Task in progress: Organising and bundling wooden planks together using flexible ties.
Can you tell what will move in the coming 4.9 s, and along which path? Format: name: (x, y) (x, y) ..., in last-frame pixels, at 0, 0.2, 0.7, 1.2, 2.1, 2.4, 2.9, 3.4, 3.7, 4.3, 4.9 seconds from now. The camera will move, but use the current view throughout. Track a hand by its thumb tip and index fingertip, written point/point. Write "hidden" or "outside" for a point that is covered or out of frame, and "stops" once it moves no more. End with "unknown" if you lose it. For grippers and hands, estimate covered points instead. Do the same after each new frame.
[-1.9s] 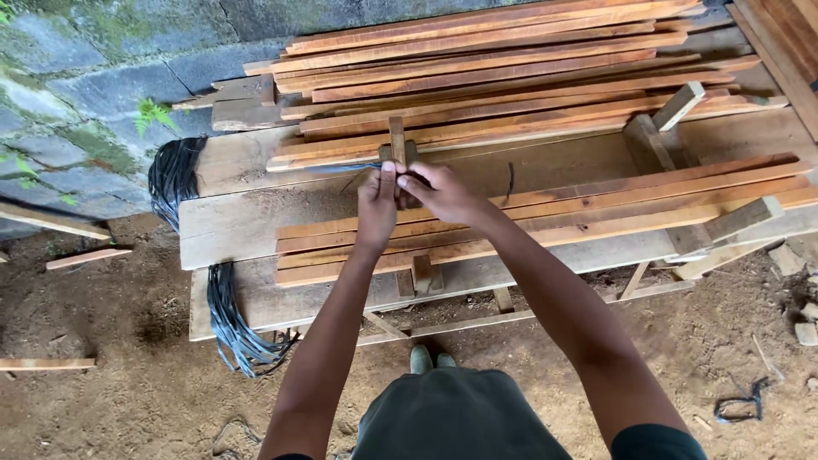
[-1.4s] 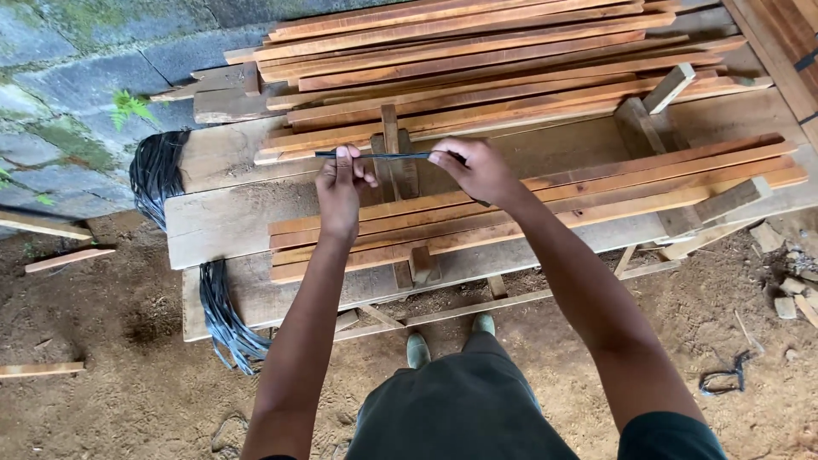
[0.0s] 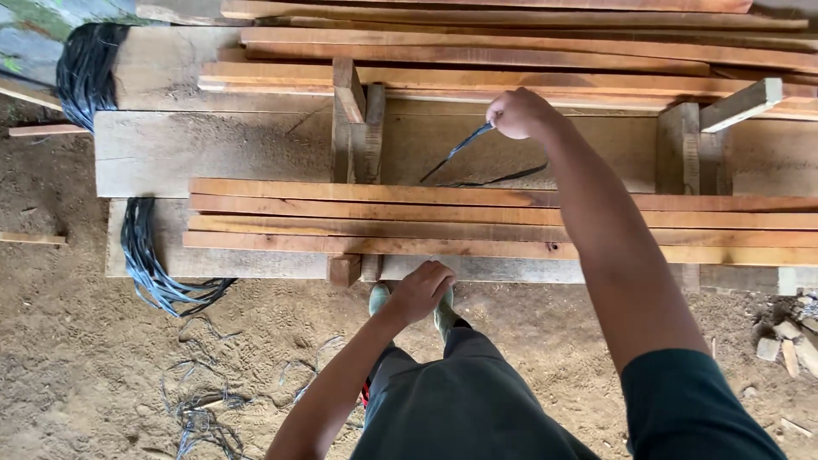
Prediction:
black rubber tie strip: (476, 134) (468, 155) (469, 198) (459, 204) (442, 222) (407, 271) (399, 235) (396, 254) (393, 232) (388, 241) (391, 225)
left hand: (453, 278)/(451, 279) (450, 281)/(451, 277) (441, 276)/(440, 265) (409, 294)/(422, 287) (402, 314)/(406, 305) (386, 331)/(391, 323) (394, 295)/(398, 288) (381, 334)/(388, 325) (377, 282)/(382, 286) (374, 180)/(382, 185) (377, 165)/(392, 174)
right hand: (497, 121)/(491, 128) (491, 139)/(485, 146) (460, 188)/(458, 188) (450, 197)/(462, 191) (443, 266)/(442, 246) (414, 218)/(405, 216) (418, 310)/(412, 292) (405, 274)/(403, 270) (398, 263)/(404, 264) (382, 162)/(392, 195) (404, 172)/(396, 187)

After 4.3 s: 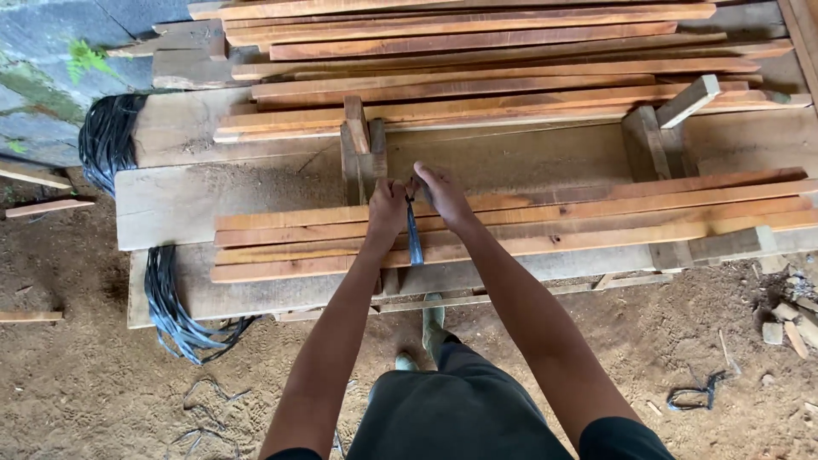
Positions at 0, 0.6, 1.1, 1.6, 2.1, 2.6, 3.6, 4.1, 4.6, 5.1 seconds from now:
black rubber tie strip: (413, 234) (412, 221) (408, 221) (407, 231) (412, 223) (410, 224) (404, 230) (410, 220) (410, 219) (409, 212)
left hand: (391, 183)/(397, 187) (393, 168)/(406, 176) (401, 185)/(401, 172) (413, 181)/(411, 178) (420, 188)/(420, 196) (402, 187)/(406, 208) (405, 192)/(404, 205) (400, 188)/(401, 196) (394, 190)/(393, 202) (394, 145)/(406, 156)
right hand: (405, 157)/(416, 186) (419, 170)/(413, 185) (420, 171)/(419, 172) (425, 176)/(420, 174) (424, 167)/(419, 175) (418, 180)/(420, 193) (416, 213)/(423, 212) (405, 172)/(409, 180) (417, 173)/(419, 180) (416, 176)/(416, 183)

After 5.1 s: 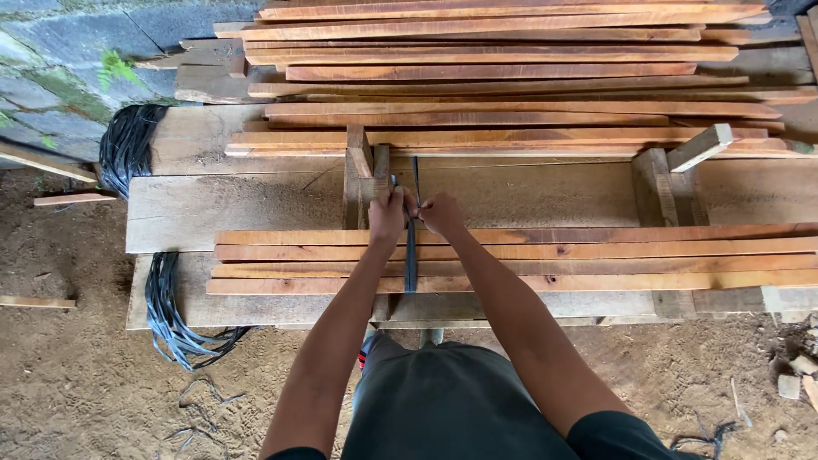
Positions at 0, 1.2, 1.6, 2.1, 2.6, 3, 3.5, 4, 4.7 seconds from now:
black rubber tie strip: (412, 250) (416, 247) (415, 251) (412, 219) (406, 252) (417, 264) (414, 243) (420, 275) (416, 246)
left hand: (400, 186)/(411, 197) (392, 226)/(405, 242) (394, 235)/(410, 247) (402, 217)/(410, 231) (384, 237)/(398, 251) (398, 245)/(412, 256) (403, 241)/(411, 254) (403, 258)/(418, 270) (412, 251)/(424, 261)
right hand: (422, 212)/(422, 219) (415, 172)/(416, 180) (406, 184)/(410, 194) (415, 169)/(415, 185) (404, 175)/(408, 190) (408, 188)/(410, 205) (416, 185)/(416, 201) (416, 201)/(418, 215) (421, 192)/(422, 210)

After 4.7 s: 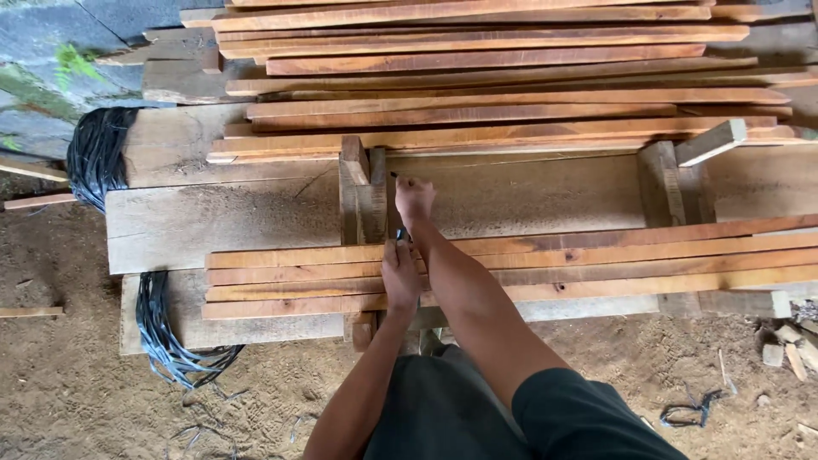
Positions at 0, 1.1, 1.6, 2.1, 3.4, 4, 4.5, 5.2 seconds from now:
black rubber tie strip: (401, 236) (409, 243) (412, 259) (415, 264) (419, 286) (423, 282) (421, 280) (421, 289)
left hand: (396, 243)/(410, 253) (397, 240)/(406, 257) (396, 251)/(411, 262) (399, 252)/(413, 262) (392, 218)/(405, 228) (416, 260)/(409, 253) (424, 239)/(417, 254) (423, 253)/(419, 243)
right hand: (406, 180)/(407, 198) (411, 181)/(410, 197) (406, 181)/(408, 199) (415, 186)/(416, 202) (420, 275)/(408, 260) (424, 272)/(416, 262) (449, 260)/(445, 265) (390, 225)/(397, 240)

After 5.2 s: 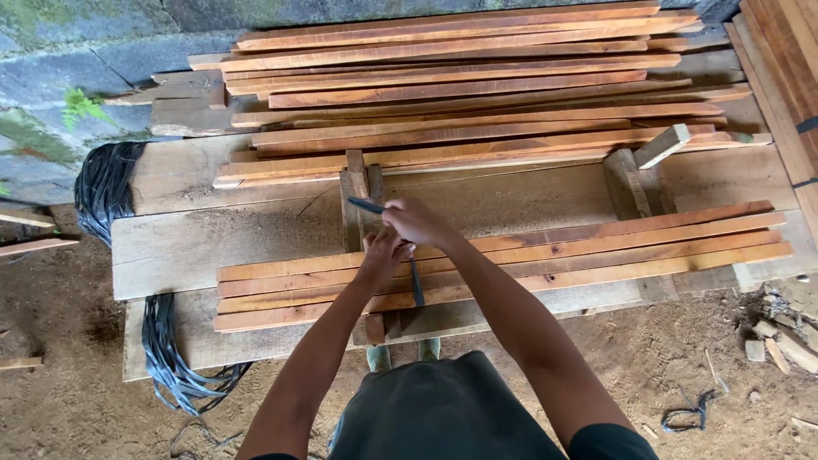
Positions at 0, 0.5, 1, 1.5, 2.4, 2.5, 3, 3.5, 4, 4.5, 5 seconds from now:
right hand: (384, 214)/(392, 227) (422, 236)/(422, 235) (416, 246)/(413, 239) (412, 247)/(412, 241) (404, 241)/(422, 243) (405, 241)/(409, 251) (409, 239)/(403, 242) (412, 235)/(423, 248) (406, 244)/(416, 249) (408, 242)/(412, 251) (412, 240)/(417, 236)

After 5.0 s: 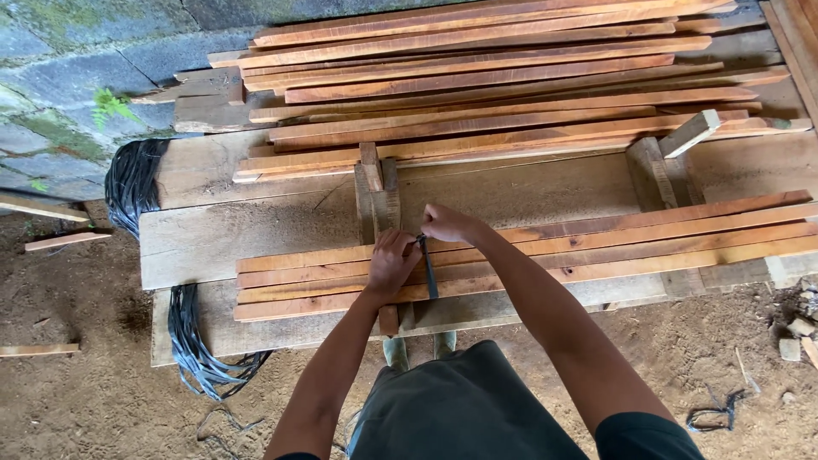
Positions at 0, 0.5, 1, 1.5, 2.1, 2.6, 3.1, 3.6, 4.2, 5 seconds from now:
bundle of wooden planks: (530, 254) (530, 254) (530, 254) (530, 254) (530, 254) (536, 251) (544, 258) (529, 260) (530, 281) (512, 281)
left hand: (417, 243)/(415, 243) (415, 249)/(413, 251) (425, 240)/(422, 234) (414, 240)/(419, 247) (408, 248)/(415, 247) (369, 239)/(364, 243) (368, 241)/(364, 245) (369, 269)/(360, 237) (332, 296)/(319, 263) (216, 297)/(203, 298)
right hand: (423, 235)/(428, 231) (424, 225)/(434, 227) (415, 208)/(418, 216) (413, 200)/(420, 213) (421, 201)/(424, 214) (467, 220)/(481, 243) (470, 222)/(479, 230) (449, 238)/(481, 221) (390, 257)/(417, 256) (385, 272)/(399, 271)

